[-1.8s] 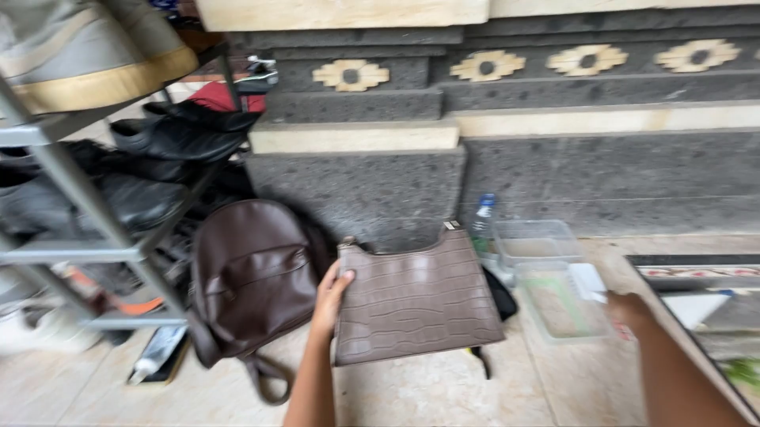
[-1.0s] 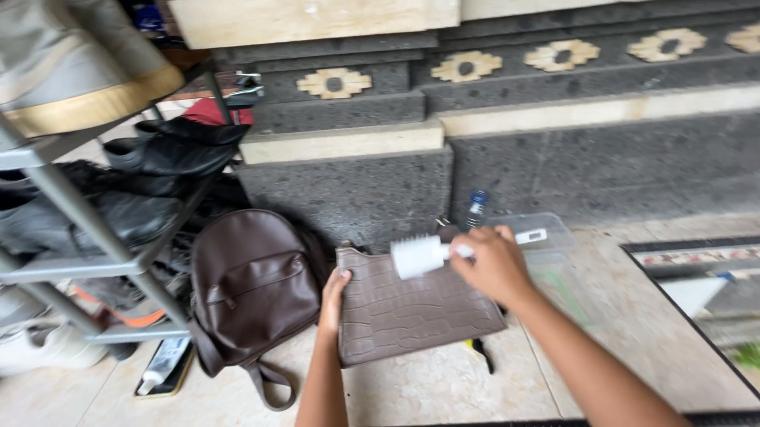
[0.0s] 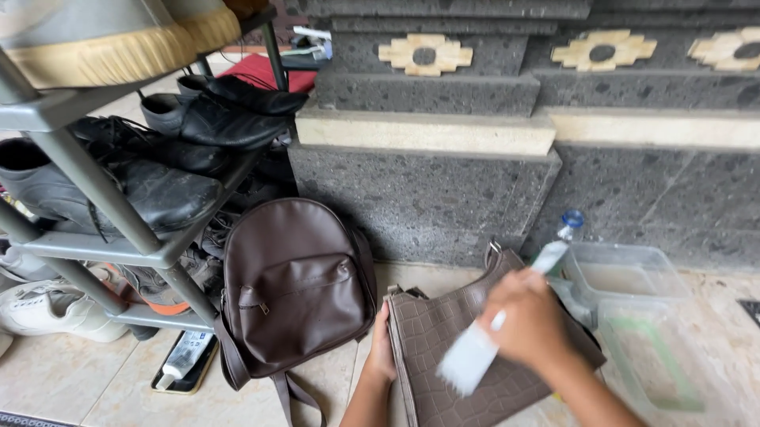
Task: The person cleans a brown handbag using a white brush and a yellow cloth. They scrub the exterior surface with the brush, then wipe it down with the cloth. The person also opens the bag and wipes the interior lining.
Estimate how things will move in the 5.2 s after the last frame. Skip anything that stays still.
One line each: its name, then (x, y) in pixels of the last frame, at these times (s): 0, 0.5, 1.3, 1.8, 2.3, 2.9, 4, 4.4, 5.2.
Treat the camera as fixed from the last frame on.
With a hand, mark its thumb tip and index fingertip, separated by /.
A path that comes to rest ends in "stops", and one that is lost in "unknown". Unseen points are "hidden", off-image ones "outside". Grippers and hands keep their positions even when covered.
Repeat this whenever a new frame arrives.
brown crocodile-pattern handbag: (484, 353) (480, 339) (482, 357) (485, 350) (476, 355) (463, 348) (453, 351) stops
white scrub brush: (501, 318) (486, 329) (509, 336) (529, 348) (563, 335) (537, 359) (548, 327) (532, 323) (482, 354)
left hand: (388, 302)/(416, 299) (375, 303)/(422, 301) (388, 302)/(438, 299) (385, 304)/(418, 298) (378, 303)/(423, 298) (367, 302)/(415, 298) (361, 297)/(389, 310) (358, 295)/(384, 308) (354, 296)/(388, 307)
right hand: (484, 316)/(486, 320) (461, 323)/(472, 337) (479, 336)/(492, 350) (497, 343)/(523, 356) (534, 335)/(543, 343) (504, 353)/(532, 364) (529, 335)/(511, 310) (511, 333)/(491, 311) (459, 357)/(436, 339)

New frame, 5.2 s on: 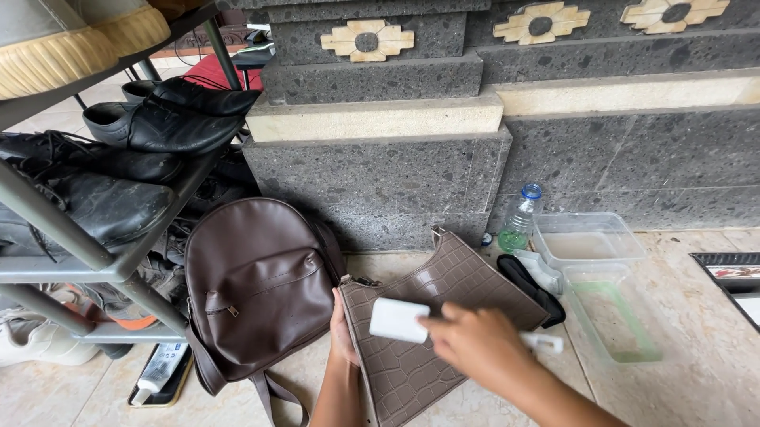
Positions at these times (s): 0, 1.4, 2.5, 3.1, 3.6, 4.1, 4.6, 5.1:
brown crocodile-pattern handbag: (433, 332) (448, 327) (442, 328) (440, 331) (438, 331) (441, 330) stops
white scrub brush: (461, 331) (424, 340) (528, 285) (505, 304) (508, 291) (518, 295) (489, 351) (596, 309)
left hand: (337, 288)/(372, 296) (353, 288)/(387, 289) (351, 285)/(384, 290) (350, 287)/(386, 290) (348, 287)/(384, 295) (349, 286)/(386, 290) stops
right hand: (439, 336)/(417, 321) (417, 363)/(401, 347) (497, 288)/(482, 278) (497, 306)/(472, 293) (503, 284)/(476, 268) (496, 282)/(486, 274) (471, 362)/(457, 351) (552, 305)/(540, 298)

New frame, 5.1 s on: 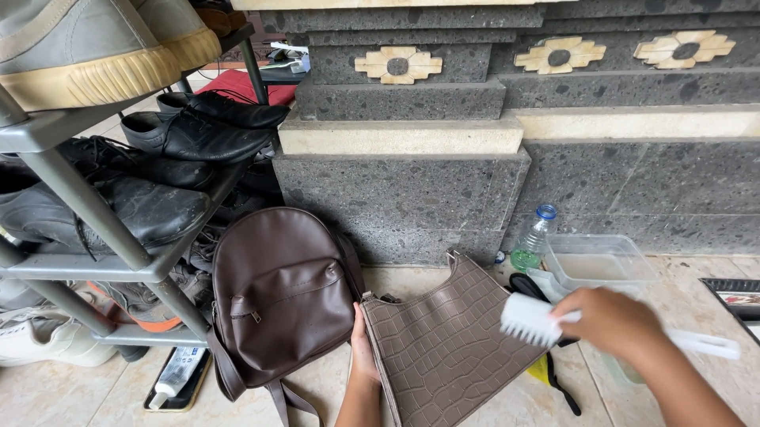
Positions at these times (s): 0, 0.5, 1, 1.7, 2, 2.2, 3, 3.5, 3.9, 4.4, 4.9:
brown crocodile-pattern handbag: (449, 343) (428, 331) (432, 325) (417, 322) (423, 325) (423, 324) (424, 326) (426, 325) (436, 317) (433, 328) (434, 326)
white scrub brush: (608, 332) (577, 326) (525, 368) (520, 356) stops
yellow and grey cloth: (541, 353) (541, 353) (541, 353) (474, 326) (485, 314) (496, 301) (499, 305) (501, 299) (388, 320) (511, 292) (422, 272)
left hand: (358, 302)/(395, 304) (350, 323)/(379, 325) (334, 338)/(363, 335) (321, 311)/(356, 304) (327, 312)/(362, 306) (329, 312)/(365, 308) (332, 310)/(369, 307) (337, 307)/(369, 309) (335, 312)/(370, 299) (340, 310)/(370, 311) (340, 310)/(375, 302)
right hand: (561, 328)/(550, 320) (577, 330)/(546, 289) (514, 341)/(512, 320) (415, 398)/(402, 389) (450, 373)/(449, 319) (470, 326)/(474, 298) (467, 321)/(464, 295) (477, 321)/(467, 294) (358, 375)/(339, 349) (485, 305)/(476, 283) (416, 312)/(384, 297)

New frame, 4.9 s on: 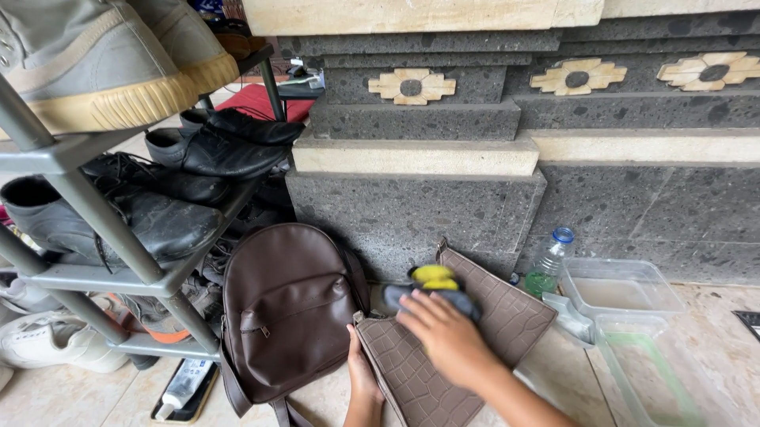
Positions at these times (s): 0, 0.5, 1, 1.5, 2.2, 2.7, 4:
yellow and grey cloth: (432, 299) (442, 310) (474, 335) (462, 366) (436, 391) (518, 311) (453, 377)
right hand: (429, 332)/(396, 315) (453, 353)/(427, 317) (518, 369)/(480, 359) (439, 415)/(427, 410) outside (547, 351)/(504, 300) (411, 426)/(400, 410)

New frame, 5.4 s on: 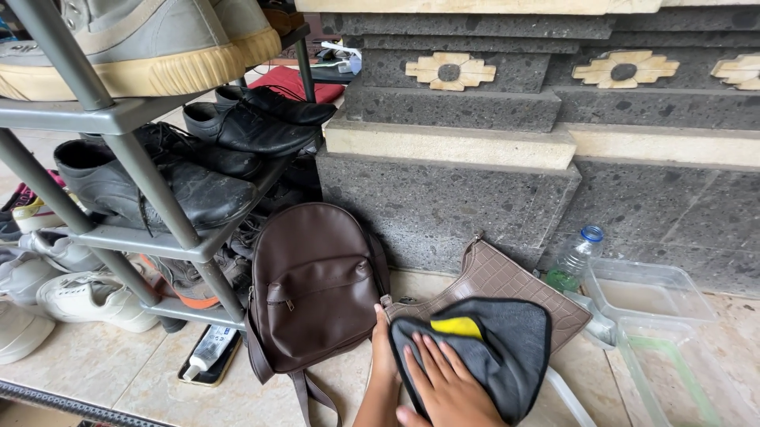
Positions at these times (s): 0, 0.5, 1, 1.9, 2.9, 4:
brown crocodile-pattern handbag: (484, 323) (497, 320) (494, 327) (518, 325) (508, 326) (486, 353)
yellow and grey cloth: (475, 353) (488, 345) (512, 367) hidden (518, 373) (584, 321)
left hand: (377, 306)/(406, 305) (383, 309)/(407, 312) (390, 309)/(419, 309) (403, 309)/(432, 309) (395, 334)/(419, 314) (396, 312)/(420, 311)
right hand: (395, 409)/(407, 348) (397, 375)/(402, 321) (447, 416)/(441, 384) unknown

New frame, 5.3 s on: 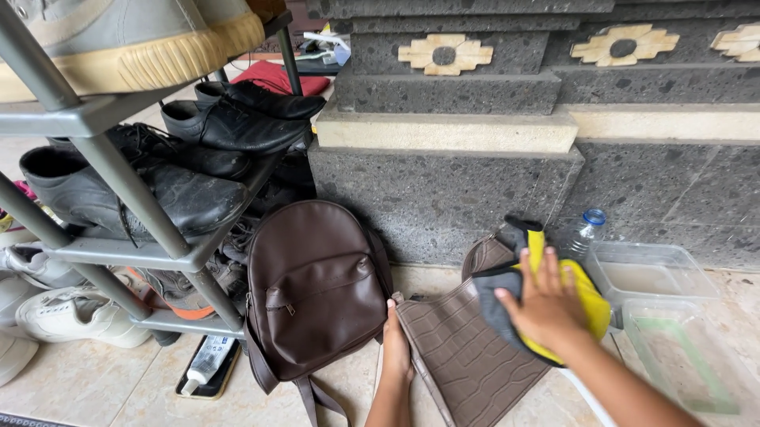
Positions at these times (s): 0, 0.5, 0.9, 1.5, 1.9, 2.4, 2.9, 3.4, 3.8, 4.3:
brown crocodile-pattern handbag: (481, 339) (479, 334) (468, 340) (477, 344) (468, 343) (469, 342) (492, 318) (469, 337) (483, 326) (482, 331)
yellow and grey cloth: (544, 299) (523, 344) (531, 305) (540, 321) (489, 322) (544, 320) (472, 346) (510, 320) (479, 358) (483, 330)
right hand: (497, 288)/(524, 249) (480, 394)/(480, 339) (458, 312)/(483, 271) (516, 341)/(518, 310) (424, 344)/(428, 301) (482, 333)/(505, 290) (432, 379)/(418, 349) (444, 320)/(451, 300) (426, 406)/(424, 360) (408, 333)/(421, 295)

